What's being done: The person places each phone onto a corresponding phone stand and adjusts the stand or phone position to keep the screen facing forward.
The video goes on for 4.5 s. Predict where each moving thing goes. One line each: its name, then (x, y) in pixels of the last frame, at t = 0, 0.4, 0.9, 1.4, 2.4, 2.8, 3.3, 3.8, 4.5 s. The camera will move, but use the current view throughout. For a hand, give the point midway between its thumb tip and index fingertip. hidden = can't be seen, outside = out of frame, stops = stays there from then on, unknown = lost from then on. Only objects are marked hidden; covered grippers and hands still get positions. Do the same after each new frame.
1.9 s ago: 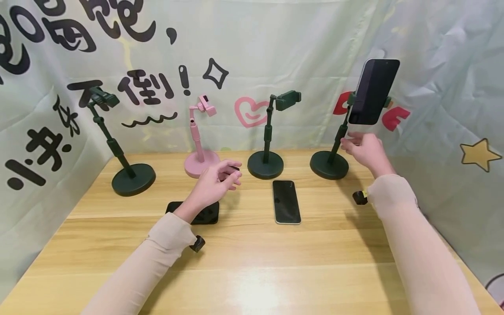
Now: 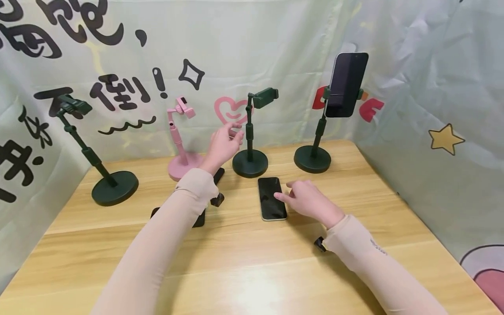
dark green phone stand: (250, 135) (250, 135) (250, 135) (250, 134) (245, 137) (243, 139) (242, 142) (240, 147) (238, 158)
left hand: (247, 129) (251, 125) (252, 122) (256, 124) (252, 132) (250, 133) (249, 136) (247, 144) (245, 154)

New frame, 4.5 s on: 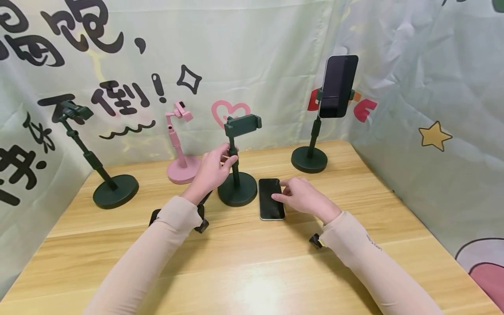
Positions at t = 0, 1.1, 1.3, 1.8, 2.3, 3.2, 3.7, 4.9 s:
dark green phone stand: (235, 158) (233, 178) (232, 179) stops
black phone with silver edge: (272, 199) (272, 199) (272, 199) (272, 199) (272, 199) (272, 199) (267, 199) (282, 183)
left hand: (242, 155) (242, 173) (241, 174) (241, 174) (231, 171) (216, 154) (215, 153) (225, 152)
right hand: (281, 190) (277, 196) (277, 196) (277, 197) (280, 199) (276, 197) (269, 197) (284, 171)

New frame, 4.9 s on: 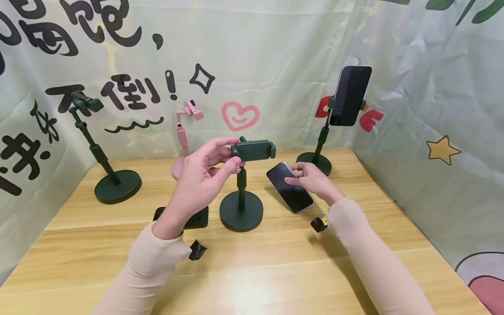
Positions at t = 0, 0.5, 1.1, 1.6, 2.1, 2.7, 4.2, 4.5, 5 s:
black phone with silver edge: (289, 187) (295, 169) (300, 152) (308, 137) (316, 120) (309, 103) (270, 111) stops
right hand: (291, 175) (301, 159) (307, 140) (317, 123) (329, 105) (325, 84) (281, 95) (278, 98) (279, 100)

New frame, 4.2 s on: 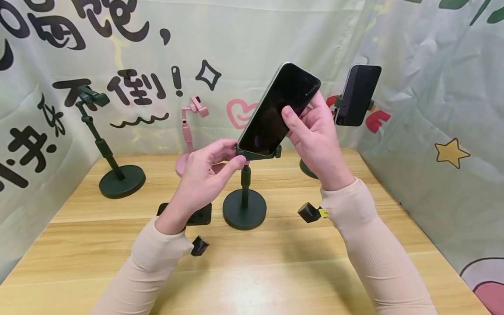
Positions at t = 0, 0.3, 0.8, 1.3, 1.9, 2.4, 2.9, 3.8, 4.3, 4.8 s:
black phone with silver edge: (278, 109) (278, 109) (279, 109) (281, 110) (279, 114) (273, 122) (271, 122) (267, 140) (266, 145) (265, 148)
right hand: (289, 94) (286, 97) (288, 98) (289, 99) (284, 108) (281, 110) (281, 103) (276, 122) (274, 126) (273, 130)

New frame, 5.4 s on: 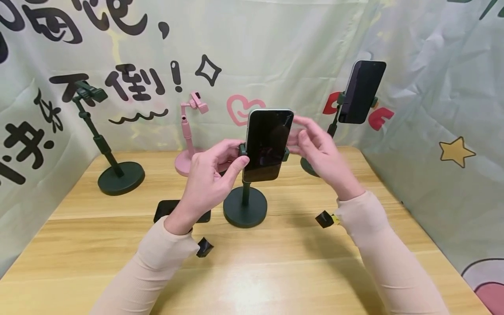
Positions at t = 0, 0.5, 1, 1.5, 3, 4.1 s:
dark green phone stand: (247, 186) (246, 185) (246, 185) (246, 186) (257, 174) (267, 158)
black phone with silver edge: (268, 145) (268, 145) (264, 142) (264, 142) (278, 134) (290, 120)
left hand: (252, 153) (251, 153) (249, 149) (248, 150) (244, 155) (234, 164)
right hand: (292, 128) (252, 172) (249, 171) (250, 170) (257, 162) (269, 148)

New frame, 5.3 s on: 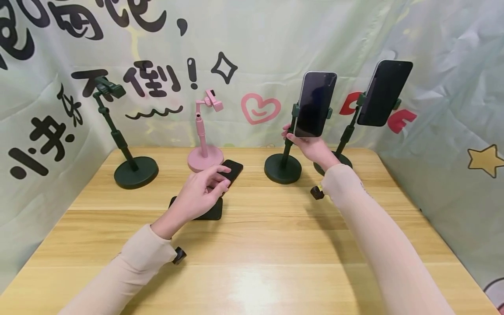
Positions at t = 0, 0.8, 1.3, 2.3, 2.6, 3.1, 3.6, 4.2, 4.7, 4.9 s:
left hand: (235, 178) (227, 183) (222, 182) (209, 170) (204, 163) (194, 149) (187, 132) (190, 120) (193, 116) (197, 115)
right hand: (290, 132) (293, 128) (294, 125) (298, 143) (289, 148) (265, 153) (239, 150) (221, 143) (209, 135) (207, 134)

